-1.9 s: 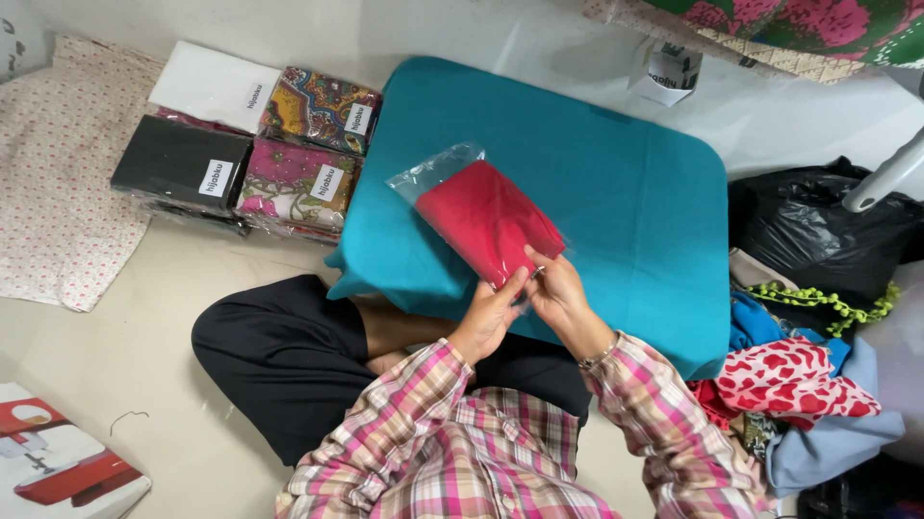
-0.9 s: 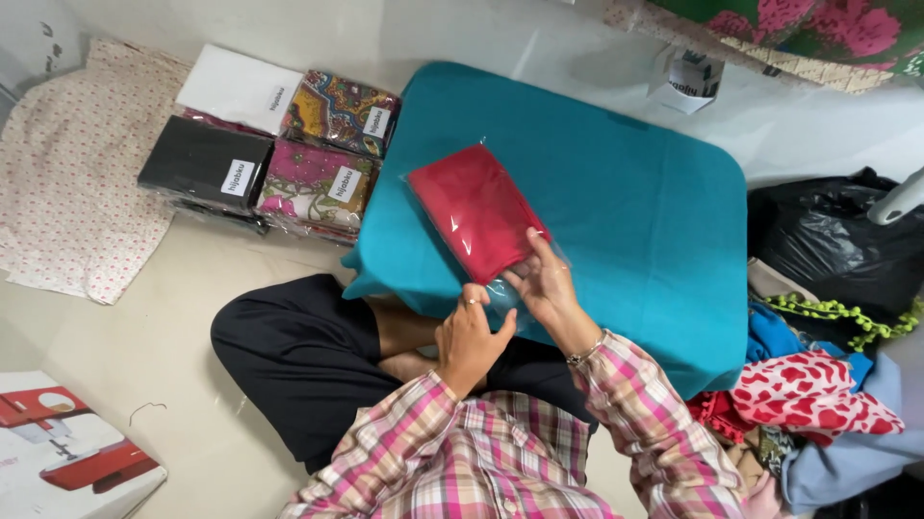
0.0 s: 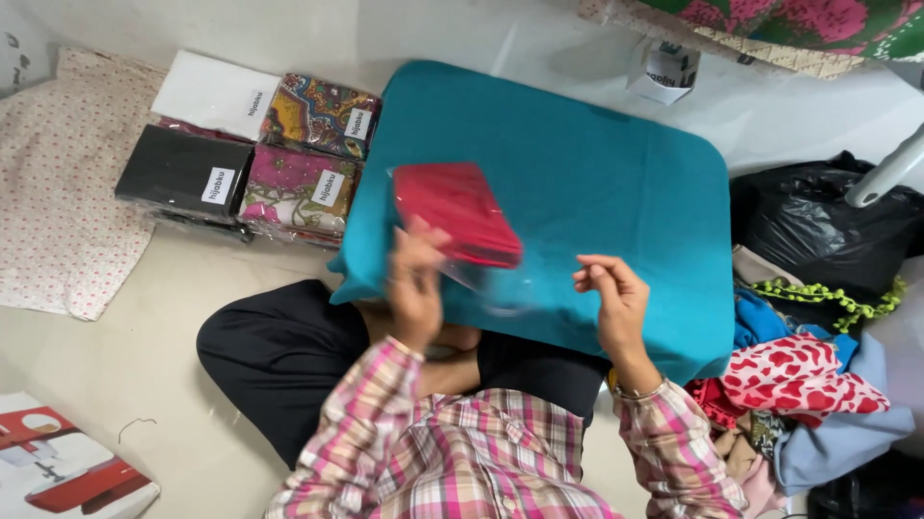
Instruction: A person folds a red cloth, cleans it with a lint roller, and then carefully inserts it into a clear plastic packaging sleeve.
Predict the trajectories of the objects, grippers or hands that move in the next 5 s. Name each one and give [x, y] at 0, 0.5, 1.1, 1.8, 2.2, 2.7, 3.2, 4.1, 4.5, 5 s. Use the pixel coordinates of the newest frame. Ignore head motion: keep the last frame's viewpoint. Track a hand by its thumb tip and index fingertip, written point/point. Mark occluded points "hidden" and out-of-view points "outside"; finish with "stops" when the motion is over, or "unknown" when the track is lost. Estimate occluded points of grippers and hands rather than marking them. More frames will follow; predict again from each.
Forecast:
red cloth in clear plastic sleeve: [455, 216] [442, 227] [450, 230] [448, 235] [448, 233] [450, 234] [448, 236] [457, 251] stops
white hijabku label card: hidden hidden hidden hidden hidden [628, 210] [575, 229] [484, 262] [452, 236] [427, 214]
left hand: [426, 257]/[439, 264] [546, 234]/[552, 197] [525, 277]/[494, 199] [524, 276]/[491, 196] [521, 273]/[490, 194] [545, 317]/[564, 277] [554, 290]/[554, 276] [566, 327]/[565, 328] [566, 333]/[566, 327] [559, 330]/[571, 303]
right hand: [594, 267]/[579, 259] [615, 269]/[601, 260] [663, 73]/[662, 67] [671, 71]/[672, 69] [689, 52]/[695, 43] [631, 208]/[627, 190] [547, 293]/[547, 281] [502, 303]/[492, 276] [473, 282]/[456, 254] [443, 263]/[428, 234]

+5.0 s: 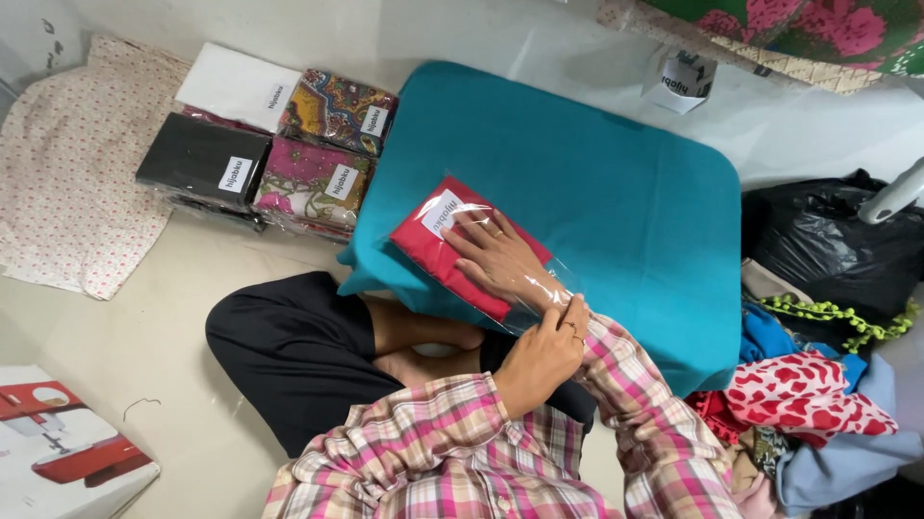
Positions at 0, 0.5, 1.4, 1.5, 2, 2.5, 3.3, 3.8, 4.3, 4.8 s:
red cloth in clear plastic sleeve: [471, 248] [472, 249] [521, 236] [552, 226] [536, 234] [531, 239] [526, 240] stops
white hijabku label card: [443, 213] [444, 211] [471, 244] [494, 249] [497, 267] [495, 274] stops
left hand: [569, 335]/[583, 308] [490, 247]/[476, 217] [576, 215]/[574, 189] [571, 200]/[565, 168] [529, 169]/[529, 161] [526, 183]/[522, 173] [504, 174]/[505, 189] [502, 170]/[505, 185] stops
right hand: [456, 263]/[443, 234] [465, 274]/[460, 243] [605, 318]/[644, 253] [617, 285]/[655, 225] [621, 218]/[627, 202] [616, 246]/[633, 216] [618, 212]/[630, 203] [608, 240]/[620, 227] [596, 238]/[619, 218] [614, 244]/[633, 213]

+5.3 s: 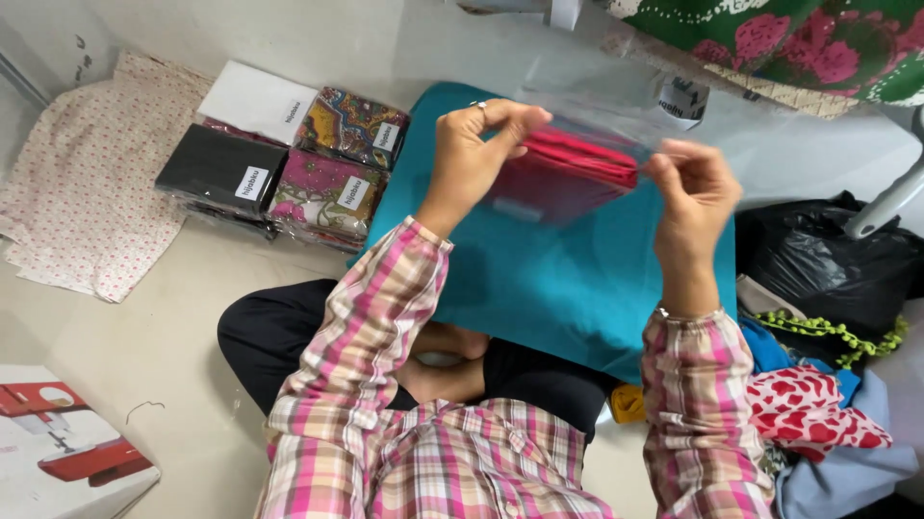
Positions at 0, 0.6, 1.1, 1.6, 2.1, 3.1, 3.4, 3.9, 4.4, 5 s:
red cloth in clear plastic sleeve: [559, 173] [503, 237] [503, 240] [503, 236] [499, 224] [494, 227] [494, 229] [494, 234] [488, 230] [385, 241]
white hijabku label card: [517, 211] hidden hidden hidden hidden hidden hidden hidden hidden [423, 288]
left hand: [540, 118]/[543, 123] [469, 316]/[475, 309] [468, 273]/[463, 279] [465, 273]/[454, 266] [464, 273]/[455, 263] [473, 308]/[476, 276] [473, 307]/[476, 275] [473, 293]/[472, 269] [478, 281]/[467, 256] [368, 241]/[366, 226]
right hand: [646, 155]/[652, 160] [549, 325]/[547, 323] [543, 283]/[555, 268] [478, 234]/[476, 201] [470, 229]/[472, 196] [470, 229]/[473, 196] [470, 229]/[473, 196] [487, 223]/[485, 192] [537, 281]/[542, 262] [467, 191]/[461, 177]

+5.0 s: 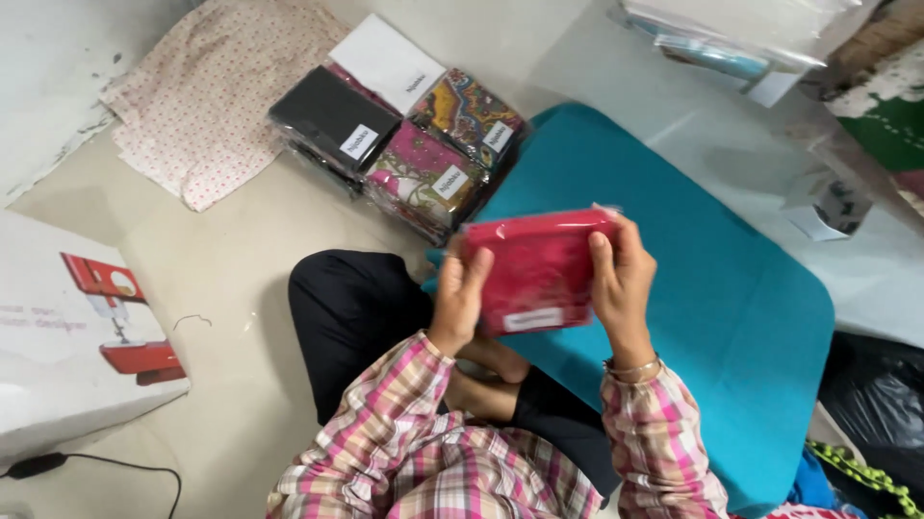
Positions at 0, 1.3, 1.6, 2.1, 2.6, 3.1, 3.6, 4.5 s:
red cloth in clear plastic sleeve: [536, 271] [286, 186] [292, 190] [303, 168] stops
white hijabku label card: [533, 319] [317, 204] [319, 212] [320, 190] stops
black cloth in clear plastic sleeve: [333, 118] [333, 118] [333, 118] [339, 115] [346, 115] [325, 98] [223, 43] [399, 66]
left hand: [484, 249]/[484, 231] [246, 195]/[257, 204] [267, 205]/[265, 210] [294, 117]/[269, 108] [317, 108]/[287, 114] [292, 86]/[265, 90] [196, 44]/[169, 34] [369, 63]/[342, 66]
right hand: [604, 234]/[600, 217] [548, 294]/[548, 280] [549, 294]/[550, 281] [551, 292]/[551, 279] [553, 290]/[554, 279] [553, 289]/[553, 278] [552, 288]/[552, 276] [564, 300]/[564, 290]

